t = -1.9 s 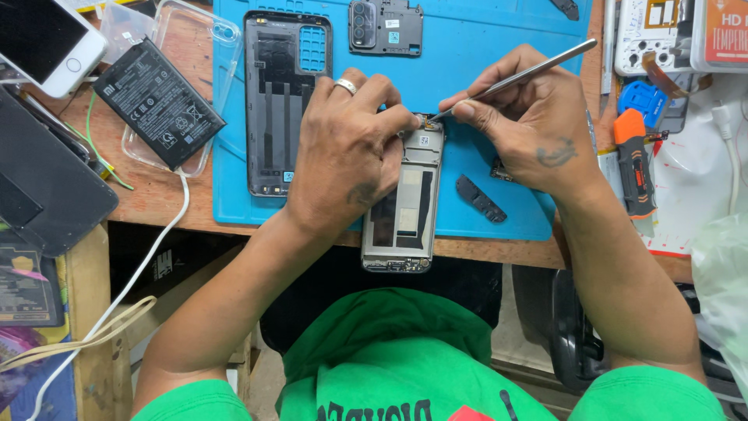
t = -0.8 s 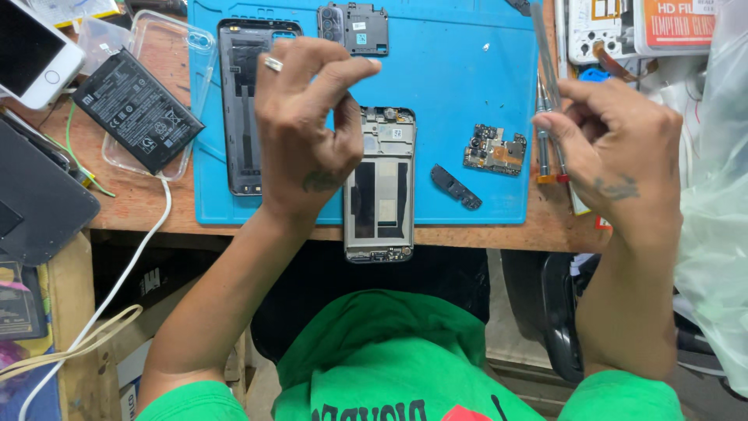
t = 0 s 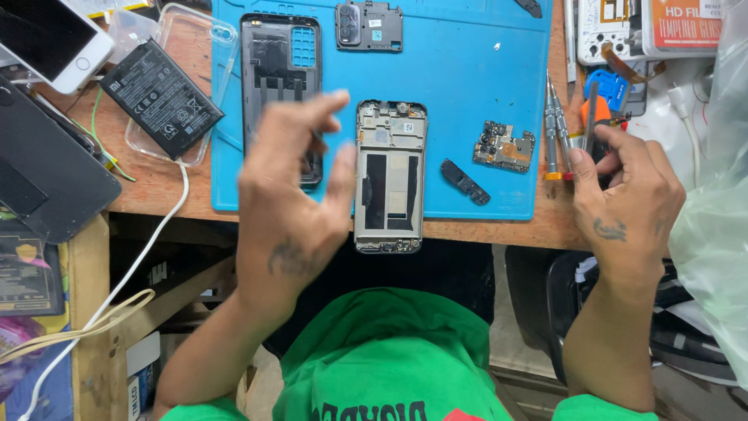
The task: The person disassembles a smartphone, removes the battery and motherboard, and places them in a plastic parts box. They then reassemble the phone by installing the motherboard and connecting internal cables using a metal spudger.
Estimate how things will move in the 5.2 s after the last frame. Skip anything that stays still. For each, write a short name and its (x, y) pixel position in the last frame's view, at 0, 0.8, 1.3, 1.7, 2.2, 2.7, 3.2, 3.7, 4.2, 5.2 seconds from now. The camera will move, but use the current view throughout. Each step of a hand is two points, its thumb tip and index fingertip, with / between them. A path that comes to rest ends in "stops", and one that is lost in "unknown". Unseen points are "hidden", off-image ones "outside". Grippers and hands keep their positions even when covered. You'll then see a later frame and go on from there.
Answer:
metal spudger tool: (590, 120) hidden hidden hidden hidden (570, 142) stops
phone motherboard: (504, 146) (507, 153) (496, 76) (483, 79) (449, 93) (410, 89) (400, 109) (397, 120) (397, 122) (390, 124)
left hand: (345, 151)/(341, 100) (380, 210)/(356, 158) (371, 202)/(353, 160) (372, 200)/(354, 158) (373, 201)/(355, 158) (373, 198)/(355, 156) (376, 198)/(359, 156) (375, 199)/(359, 157) (377, 199)/(362, 162) (373, 201)/(365, 144)
right hand: (576, 156)/(600, 131) (513, 174)/(552, 146) (532, 83)/(559, 63) (519, 79)/(541, 60) (487, 86)/(503, 91) (444, 86)/(458, 72) (433, 100)/(440, 87) (431, 113)/(439, 101) (430, 116)/(437, 104) (414, 119)/(427, 103)

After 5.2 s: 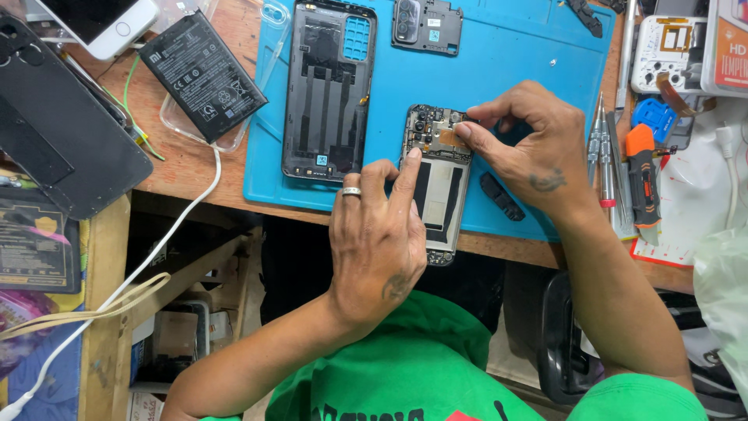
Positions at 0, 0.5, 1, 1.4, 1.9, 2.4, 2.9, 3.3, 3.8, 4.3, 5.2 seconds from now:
phone motherboard: (438, 132) (439, 132) (441, 133) (442, 133) (441, 133) (441, 133) (442, 132) (441, 130) (451, 141) (464, 138) (435, 140)
left hand: (409, 209)/(411, 150) (407, 208)/(408, 150) (408, 212)/(409, 150) (407, 213)/(408, 151) (407, 213)/(408, 150) (405, 212)/(408, 149) (403, 210)/(410, 151) (399, 201)/(402, 166) (396, 199)/(390, 171) (426, 186)/(407, 138) (403, 147)/(407, 179)
right hand: (460, 129)/(475, 114) (453, 137)/(471, 106) (461, 140)/(476, 115) (465, 122)/(477, 115) (466, 116)/(476, 112) (467, 116)/(477, 111) (467, 113)/(476, 110) (465, 114)/(478, 111) (457, 143)/(462, 116) (468, 146)/(472, 112) (476, 142)/(480, 117)

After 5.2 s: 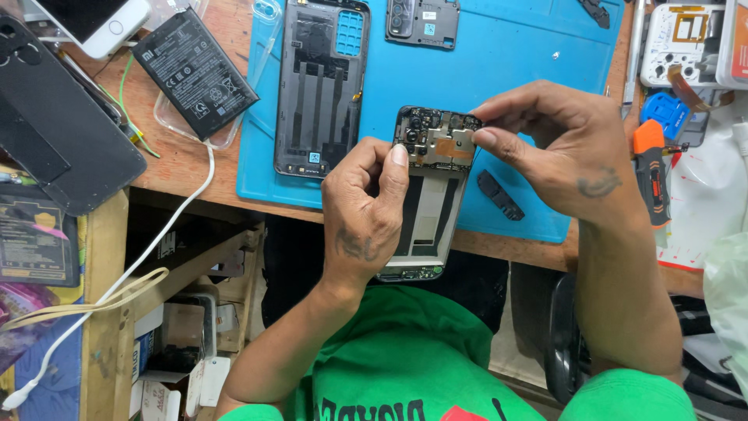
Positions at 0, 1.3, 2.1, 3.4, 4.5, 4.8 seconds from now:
phone motherboard: (436, 138) (436, 140) (418, 135) stops
left hand: (402, 145)/(406, 178) (402, 150)/(407, 177) (423, 151)/(410, 156) stops
right hand: (479, 140)/(484, 113) (473, 129)/(492, 121) (479, 132)/(472, 101) (465, 151)/(461, 118) (464, 142)/(467, 132) (460, 141)/(472, 120)

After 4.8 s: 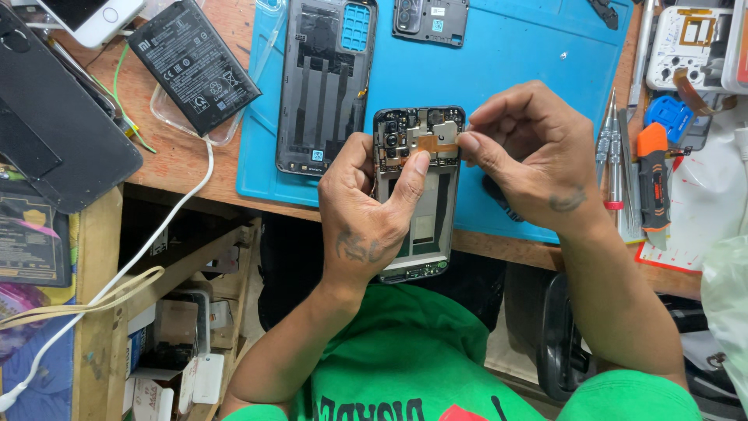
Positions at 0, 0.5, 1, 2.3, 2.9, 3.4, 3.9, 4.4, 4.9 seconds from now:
right hand: (464, 142)/(476, 121) (463, 171)/(470, 128) (465, 159)/(467, 138) (468, 145)/(470, 136) (461, 144)/(470, 127) (465, 150)/(467, 128) (468, 151)/(470, 132) (471, 145)/(476, 133) (479, 140)/(483, 130)

